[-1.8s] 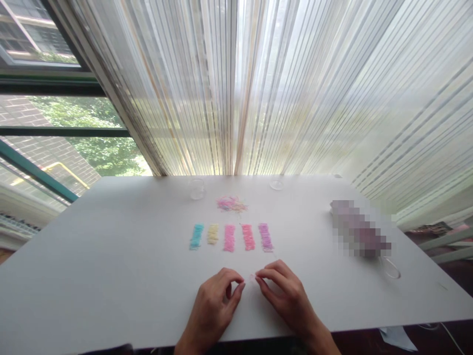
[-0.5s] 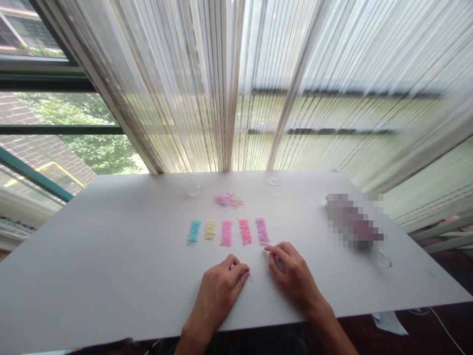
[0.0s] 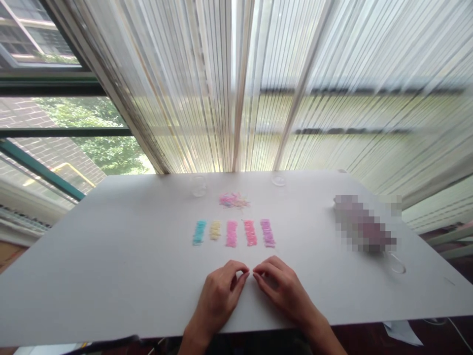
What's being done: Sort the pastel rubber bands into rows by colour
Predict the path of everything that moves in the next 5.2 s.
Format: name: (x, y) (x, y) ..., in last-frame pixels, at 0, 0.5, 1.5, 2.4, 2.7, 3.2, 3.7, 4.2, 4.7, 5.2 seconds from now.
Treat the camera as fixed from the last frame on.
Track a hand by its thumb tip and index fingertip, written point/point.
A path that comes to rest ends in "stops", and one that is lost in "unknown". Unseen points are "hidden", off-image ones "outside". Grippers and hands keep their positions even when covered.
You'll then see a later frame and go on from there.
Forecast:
coral pink rubber band: (251, 272) (251, 271) (253, 266) (250, 256) (250, 252) (250, 250) (249, 255) (248, 260) hidden hidden
pink rubber band: (248, 272) (250, 271) (247, 266) (245, 266) (246, 266) (245, 266) (243, 264) (242, 262) (229, 244) (229, 243)
left hand: (245, 274)/(248, 274) (246, 275)/(250, 276) (243, 268)/(247, 267) (242, 268)/(246, 266) (242, 268)/(246, 269) (242, 268)/(246, 269) (240, 266)/(245, 266) (239, 264)/(244, 264) (224, 244)/(227, 245) (225, 245)/(227, 242)
right hand: (258, 272)/(254, 276) (258, 273)/(252, 275) (261, 274)/(255, 270) (257, 264)/(251, 260) (254, 262)/(249, 258) (255, 260)/(249, 251) (257, 253)/(253, 255) (253, 260)/(249, 264) (255, 258)/(249, 255) (255, 259)/(249, 257)

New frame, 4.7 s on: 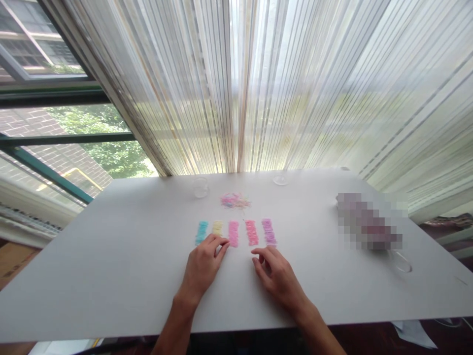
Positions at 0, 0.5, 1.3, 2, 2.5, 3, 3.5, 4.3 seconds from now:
bunch of mixed pastel rubber bands: (234, 201) (234, 201) (234, 201) (235, 200) (236, 199) (237, 200) (237, 195) (240, 190)
left hand: (226, 243)/(229, 245) (227, 244)/(229, 242) (219, 190)/(222, 193) (252, 209)/(250, 193) (242, 207)/(240, 193) (248, 201)/(244, 200) (245, 194)/(244, 188) (248, 188)/(248, 183)
right hand: (256, 258)/(251, 254) (257, 258)/(251, 256) (273, 232)/(277, 239) (276, 196)/(278, 204) stops

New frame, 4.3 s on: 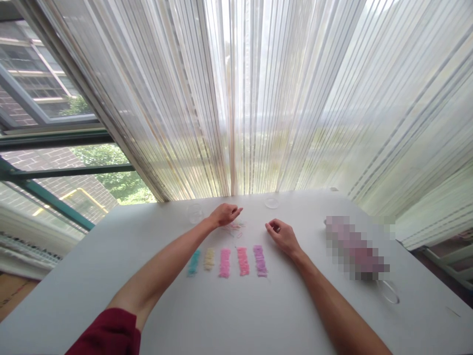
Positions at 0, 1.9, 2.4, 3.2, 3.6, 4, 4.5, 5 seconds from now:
bunch of mixed pastel rubber bands: (233, 215) hidden hidden hidden hidden (230, 316) (226, 312) (224, 314)
right hand: (266, 224)/(269, 231) (226, 230)/(225, 217) (223, 221)/(222, 214) (273, 231)/(272, 235) (254, 295)/(250, 298) (251, 328)/(250, 331) (252, 321)/(248, 329) (251, 297)/(243, 303)

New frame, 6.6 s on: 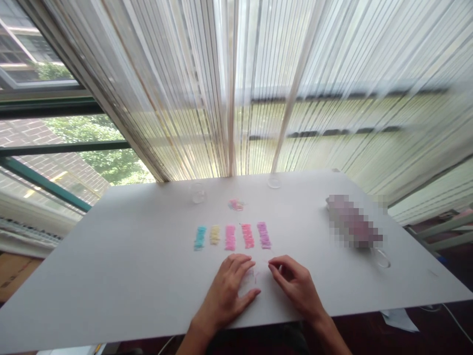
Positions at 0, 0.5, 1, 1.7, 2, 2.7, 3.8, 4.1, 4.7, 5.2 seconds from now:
left hand: (257, 291)/(258, 267) (254, 273)/(259, 269) (226, 304)/(228, 280) (250, 288)/(249, 262) (261, 286)/(263, 273) (242, 271)/(245, 264) (243, 269)/(245, 266) (242, 267)/(244, 266) stops
right hand: (271, 266)/(269, 266) (272, 263)/(271, 264) (258, 276)/(254, 278) (264, 263)/(261, 264) (268, 260)/(267, 262) (267, 259)/(264, 260) (251, 268)/(247, 269) (250, 268)/(249, 263) (250, 266)/(248, 267) (249, 267)/(248, 268)

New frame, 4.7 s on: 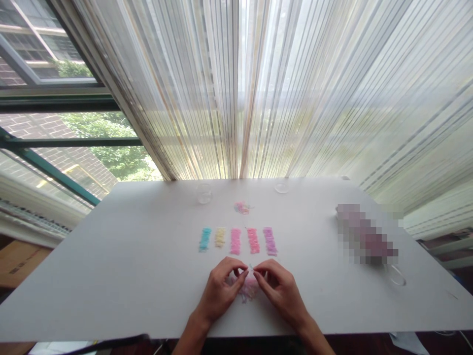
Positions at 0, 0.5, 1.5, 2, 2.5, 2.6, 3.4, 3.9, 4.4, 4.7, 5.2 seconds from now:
left hand: (246, 272)/(248, 271) (246, 272)/(246, 273) (245, 271)/(246, 271) (244, 270)/(246, 273) (246, 273)/(247, 274) (246, 273)/(246, 274) (245, 273)/(246, 271) (241, 266)/(241, 267) (242, 263)/(243, 264) (247, 268)/(248, 270) (250, 271)/(251, 271)

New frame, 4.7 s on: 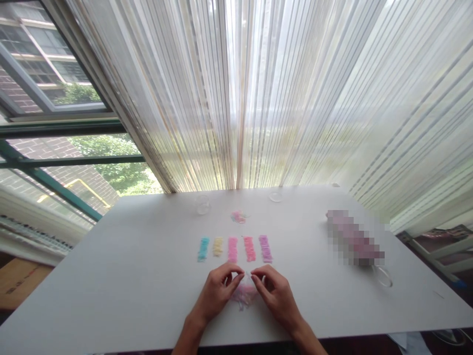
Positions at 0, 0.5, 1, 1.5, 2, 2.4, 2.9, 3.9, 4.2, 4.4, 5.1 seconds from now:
pink rubber band: (245, 274) (246, 275) (246, 276) (247, 277) (247, 277) (246, 276) (245, 277) (232, 260) stops
left hand: (243, 275)/(244, 277) (246, 277)/(247, 278) (244, 279)/(246, 278) (246, 279)/(246, 279) (245, 278)/(246, 276) (243, 278)/(245, 278) (241, 281)/(245, 281) (228, 260)/(230, 261) (227, 258)/(229, 259) (228, 258)/(230, 258) (223, 260)/(227, 256)

